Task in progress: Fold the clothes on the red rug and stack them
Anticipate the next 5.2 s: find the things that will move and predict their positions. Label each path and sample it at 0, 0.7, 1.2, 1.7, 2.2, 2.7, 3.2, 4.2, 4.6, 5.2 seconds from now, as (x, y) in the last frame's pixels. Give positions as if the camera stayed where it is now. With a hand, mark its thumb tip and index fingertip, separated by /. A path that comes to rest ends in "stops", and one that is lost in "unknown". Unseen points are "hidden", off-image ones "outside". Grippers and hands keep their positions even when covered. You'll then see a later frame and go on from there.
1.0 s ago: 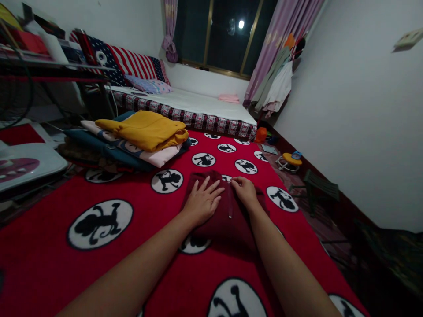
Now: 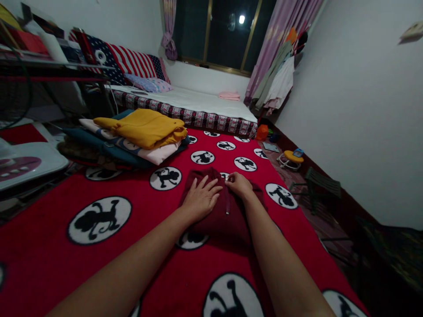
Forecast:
maroon zip-neck top: (223, 210) (223, 211) (224, 211) (225, 210) (224, 212) (225, 211) (222, 210) (224, 211) (232, 194) (243, 193)
left hand: (219, 195)/(223, 188) (219, 195)/(222, 188) (222, 181)/(220, 182) (229, 174)/(226, 175) (226, 172)/(224, 174) (223, 187)/(227, 177) (209, 188)/(201, 174) (193, 203)/(189, 183) (230, 233)/(245, 221) (205, 184)/(212, 181)
right hand: (226, 182)/(228, 179) (225, 180)/(225, 179) (231, 174)/(230, 175) (233, 173)/(233, 174) (226, 180)/(228, 182) (240, 170)/(236, 176) (242, 184)/(240, 184) (253, 209)/(264, 193) (230, 197)/(233, 190) (252, 185)/(253, 193)

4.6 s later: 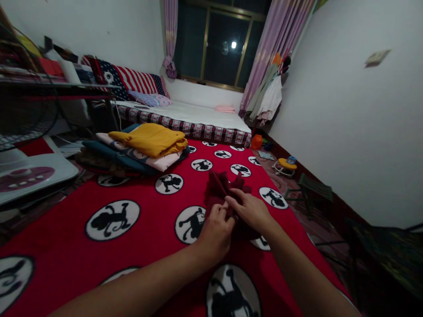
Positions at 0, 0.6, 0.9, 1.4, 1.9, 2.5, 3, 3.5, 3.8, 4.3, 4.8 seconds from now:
maroon zip-neck top: (228, 194) (239, 195) (252, 156) (234, 155) (235, 155) (238, 155) stops
mustard yellow sweater: (153, 140) (153, 140) (153, 140) (153, 140) (153, 140) (153, 140) (153, 140) (153, 140) (153, 140) (158, 140) (159, 131)
left hand: (228, 228)/(240, 217) (205, 187)/(211, 184) (209, 199)/(216, 193) (208, 201)/(214, 195) (208, 199)/(215, 193) (208, 200)/(214, 194) (207, 199)/(214, 193) (209, 199)/(214, 193) (204, 193)/(209, 187) (146, 135)/(143, 136) (140, 148)/(139, 146)
right hand: (227, 197)/(230, 192) (246, 187)/(247, 194) (255, 148)/(262, 155) (243, 150)/(250, 149) (229, 153)/(232, 146) (222, 155)/(223, 153) (219, 151)/(219, 147) (234, 166)/(247, 163) (212, 188)/(216, 179) (214, 187)/(212, 184) (219, 181)/(218, 180)

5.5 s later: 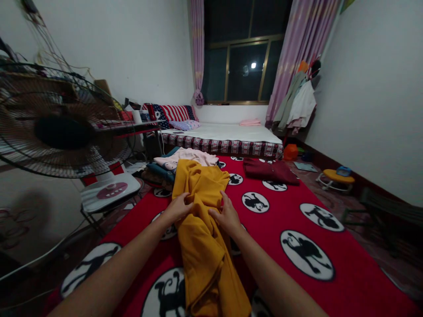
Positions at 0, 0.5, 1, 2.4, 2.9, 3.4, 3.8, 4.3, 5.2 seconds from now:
mustard yellow sweater: (203, 225) (226, 221) (238, 234) (239, 218) (239, 218) (242, 219) (237, 214) (237, 244) (248, 244)
left hand: (198, 205)/(195, 198) (198, 204)/(196, 200) (152, 199)/(153, 194) (187, 218)/(198, 212) (225, 223)/(243, 221) (212, 219)/(215, 219) (184, 215)/(187, 214) (185, 245)/(192, 249) (244, 212)/(241, 200)
right hand: (209, 211)/(219, 192) (260, 197)/(266, 188) (351, 237)/(349, 230) (285, 290)/(269, 256) (325, 280)/(285, 249) (309, 269)/(292, 257) (330, 247)/(322, 247) (331, 282)/(321, 279) (297, 204)/(297, 197)

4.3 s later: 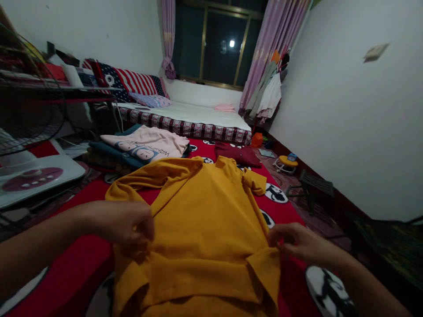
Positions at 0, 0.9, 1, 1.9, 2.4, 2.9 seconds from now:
mustard yellow sweater: (202, 225) (215, 221) (213, 220) (206, 213) (210, 221) (206, 226)
left hand: (142, 235)/(152, 237) (212, 194)/(210, 183) (212, 194)/(210, 183) (201, 170)/(193, 162) (201, 167)/(194, 160) (203, 183)/(200, 172)
right hand: (275, 243)/(268, 242) (258, 183)/(258, 177) (249, 175)/(249, 166) (239, 165)/(241, 163) (242, 169)/(245, 164) (233, 193)/(234, 181)

